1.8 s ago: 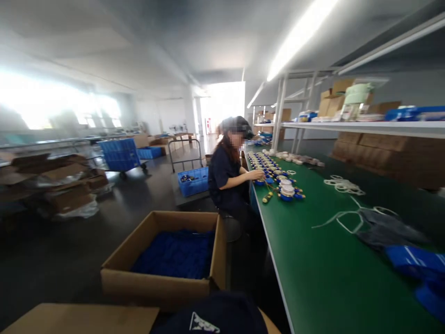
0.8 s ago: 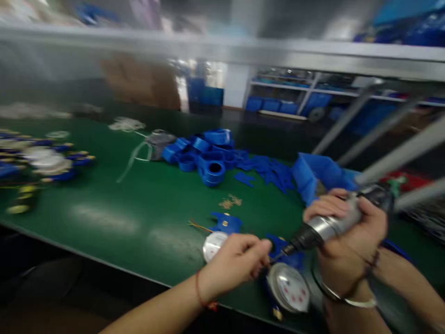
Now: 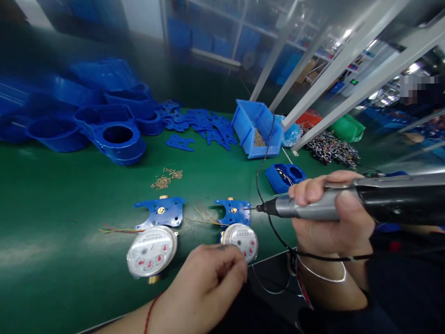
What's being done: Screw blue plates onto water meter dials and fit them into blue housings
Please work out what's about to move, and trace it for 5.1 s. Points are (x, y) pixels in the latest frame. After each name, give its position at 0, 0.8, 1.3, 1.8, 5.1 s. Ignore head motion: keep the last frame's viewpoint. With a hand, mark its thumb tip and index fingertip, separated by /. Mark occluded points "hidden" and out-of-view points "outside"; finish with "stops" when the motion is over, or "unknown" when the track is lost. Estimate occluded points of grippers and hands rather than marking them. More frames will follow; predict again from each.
electric screwdriver: (348, 201) (320, 193) (301, 190) (298, 186) hidden
left hand: (248, 260)/(245, 284) (268, 248)/(262, 254) (267, 246)/(262, 253) (267, 245)/(261, 254) (234, 247)/(232, 247)
right hand: (342, 193)/(335, 181) (290, 189)/(292, 177) (270, 179)/(279, 181) (274, 175)/(279, 174) unknown

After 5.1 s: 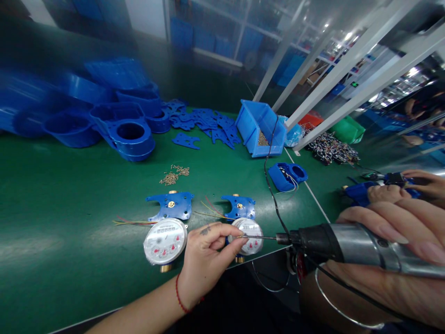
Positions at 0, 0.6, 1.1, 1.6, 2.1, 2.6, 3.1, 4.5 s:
electric screwdriver: hidden hidden (348, 215) (327, 186) (312, 183) (300, 184) (298, 178) (370, 242)
water meter with blue plate: (244, 227) (244, 227) (243, 222) (240, 220) (240, 221) (239, 220) (239, 220) (245, 230)
left hand: (244, 236)/(242, 236) (247, 239)/(245, 238) (272, 256)/(262, 262) (271, 243)/(266, 249) (272, 243)/(265, 249) (271, 240)/(266, 247) (271, 241)/(266, 249) (202, 191)/(228, 190)

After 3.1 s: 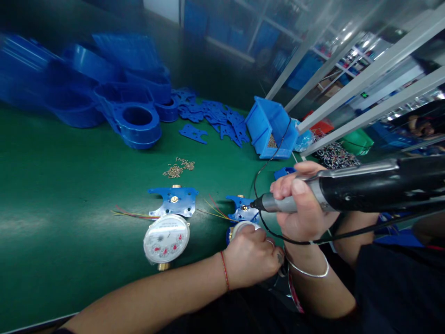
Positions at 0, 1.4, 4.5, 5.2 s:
electric screwdriver: (334, 191) (435, 283) (348, 177) (290, 133)
water meter with blue plate: (244, 223) (249, 233) stops
water meter with blue plate: (169, 229) (169, 229) (198, 203) (208, 198)
left hand: (277, 249)/(271, 257) (213, 190)/(240, 192) (215, 219)/(221, 216) (230, 215)/(231, 212)

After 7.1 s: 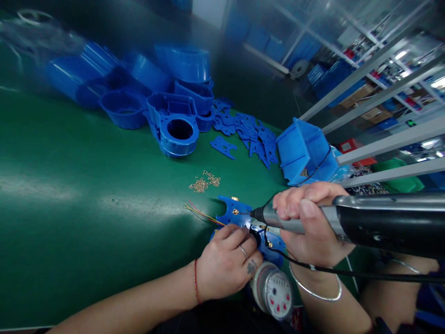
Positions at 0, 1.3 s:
electric screwdriver: (344, 218) (290, 159)
right hand: (299, 201)/(310, 201) (277, 151)/(276, 150)

